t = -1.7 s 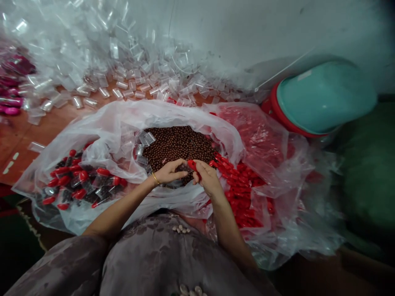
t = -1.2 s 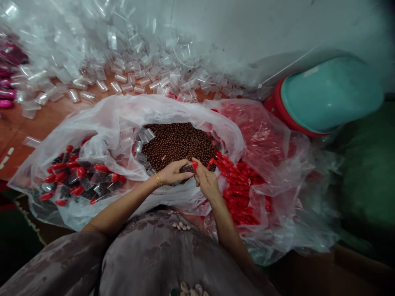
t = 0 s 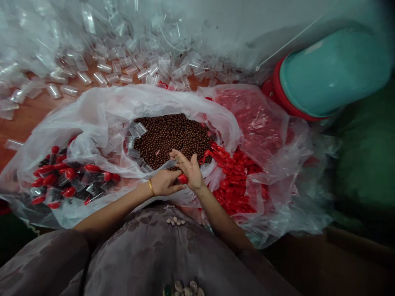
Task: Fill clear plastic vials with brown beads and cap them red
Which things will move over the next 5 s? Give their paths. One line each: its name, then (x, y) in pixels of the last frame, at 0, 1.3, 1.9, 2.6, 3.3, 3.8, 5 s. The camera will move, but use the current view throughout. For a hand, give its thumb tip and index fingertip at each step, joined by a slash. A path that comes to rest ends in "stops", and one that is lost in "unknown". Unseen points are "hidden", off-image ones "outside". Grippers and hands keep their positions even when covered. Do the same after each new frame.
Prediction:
clear plastic vial: hidden (160, 146) (173, 127) (176, 163) (180, 164) (184, 167) (103, 172)
red cap: hidden (194, 162) (196, 160) (184, 157) (188, 161) (191, 163) (109, 169)
left hand: (184, 186)/(179, 182) (164, 146)/(159, 150) (176, 130)/(176, 125) (180, 167)/(180, 162) (187, 168)/(186, 165) (191, 173)/(189, 170) (116, 173)/(111, 172)
right hand: (193, 153)/(174, 149) (196, 165)/(194, 162) (194, 162)/(196, 159) (189, 159)/(184, 156) (194, 161)/(185, 157) (192, 167)/(187, 159) (207, 154)/(209, 150)

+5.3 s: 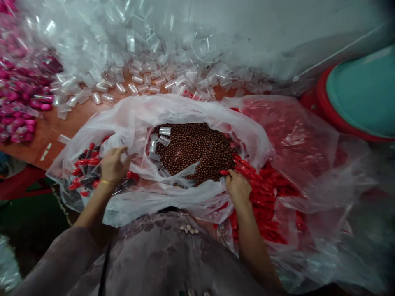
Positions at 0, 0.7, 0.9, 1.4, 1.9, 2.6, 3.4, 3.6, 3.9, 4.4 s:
clear plastic vial: hidden (186, 143) (195, 133) (198, 145) (198, 164) (204, 176) (202, 190) (192, 188) (114, 169) hidden
red cap: (225, 173) (231, 174) (228, 172) (223, 169) (215, 164) (212, 174) (200, 185) (197, 188) (118, 165) hidden
left hand: (130, 156)/(126, 147) (191, 143)/(188, 148) (198, 130)/(196, 131) (199, 149)/(200, 144) (198, 171)/(201, 163) (213, 182)/(210, 179) (203, 197)/(203, 192) (192, 192)/(193, 190) (127, 169)/(122, 167) (164, 135)/(166, 132)
right hand: (228, 176)/(228, 171) (223, 173)/(225, 177) (224, 172)/(229, 174) (231, 174)/(231, 171) (215, 166)/(209, 157) (214, 179)/(208, 166) (206, 167)/(202, 155) (208, 162)/(193, 157) (236, 158)/(242, 155) (213, 172)/(213, 171)

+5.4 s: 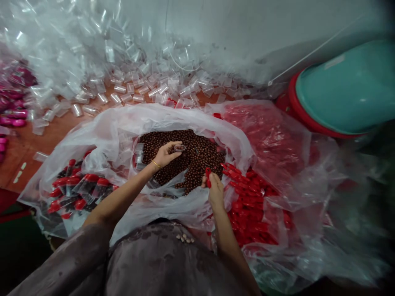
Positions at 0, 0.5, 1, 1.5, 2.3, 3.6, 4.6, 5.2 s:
clear plastic vial: (179, 148) (187, 180) (193, 191) (193, 193) (179, 207) hidden hidden hidden
red cap: (208, 175) (196, 176) (202, 187) (201, 192) (185, 207) hidden hidden hidden
clear plastic vial: hidden hidden hidden hidden hidden (167, 162) (183, 159) (189, 186)
red cap: hidden hidden hidden hidden hidden (202, 173) (212, 169) (208, 183)
left hand: (182, 154)/(181, 148) (189, 187)/(192, 180) (199, 198)/(197, 195) (200, 205)/(198, 199) (185, 216)/(180, 209) (173, 164)/(165, 162) (189, 164)/(190, 157) (194, 194)/(196, 186)
right hand: (211, 174)/(206, 177) (200, 181)/(195, 170) (205, 197)/(202, 179) (221, 188)/(204, 187) (198, 180)/(181, 173) (203, 180)/(203, 175) (209, 173)/(206, 173) (209, 179)/(206, 174)

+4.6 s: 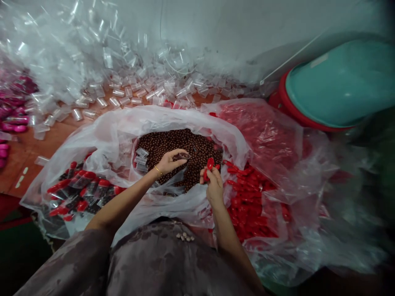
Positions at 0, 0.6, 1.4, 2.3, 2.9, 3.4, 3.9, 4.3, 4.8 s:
clear plastic vial: (181, 157) (187, 182) (192, 186) (193, 188) (191, 192) (191, 193) (191, 197) (187, 193) (181, 188)
red cap: (210, 165) (206, 178) (200, 185) (200, 187) (197, 187) (194, 191) (195, 195) (193, 194) (184, 186)
left hand: (187, 161)/(188, 155) (193, 189)/(195, 182) (200, 194)/(199, 190) (201, 197)/(195, 191) (192, 196)/(191, 191) (191, 196)/(189, 192) (190, 202)/(189, 198) (190, 200)/(188, 199) (192, 200)/(184, 195)
right hand: (207, 170)/(204, 170) (207, 174)/(204, 170) (203, 177)/(194, 176) (200, 186)/(200, 189) (195, 194)/(192, 188) (194, 200)/(195, 189) (194, 202)/(193, 200) (190, 200)/(189, 193) (181, 198)/(183, 180)

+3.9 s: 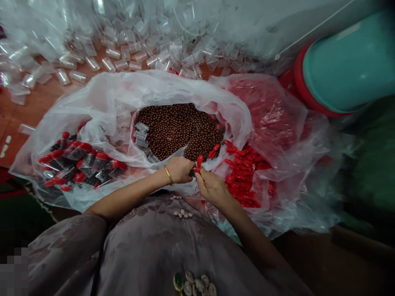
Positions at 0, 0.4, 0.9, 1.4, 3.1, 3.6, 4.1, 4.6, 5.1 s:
clear plastic vial: (192, 172) (188, 168) (182, 163) (186, 165) hidden hidden hidden hidden hidden
red cap: (197, 169) (194, 169) (186, 161) (191, 163) hidden hidden hidden hidden hidden
white plastic bag holding beads and vials: (126, 141) (126, 141) (126, 141) (126, 141) (126, 141) (125, 151) stops
right hand: (197, 175)/(194, 174) (192, 174)/(190, 168) (183, 171)/(186, 155) (178, 174)/(186, 160) (71, 207)/(53, 208) (84, 185)/(76, 175) (132, 140)/(127, 123) (133, 153)/(133, 142) (143, 150)/(140, 140)

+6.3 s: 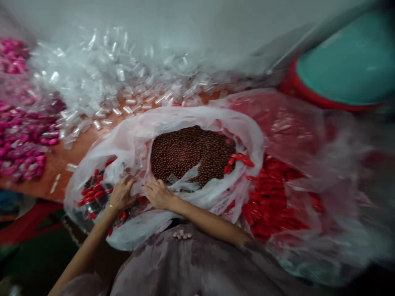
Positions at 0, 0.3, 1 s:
white plastic bag holding beads and vials: (145, 174) (143, 161) (143, 161)
left hand: (137, 192)/(136, 181) (159, 194)/(168, 182) (356, 165)/(391, 156)
right hand: (147, 195)/(144, 189) (183, 172)/(179, 168) (371, 126)/(357, 121)

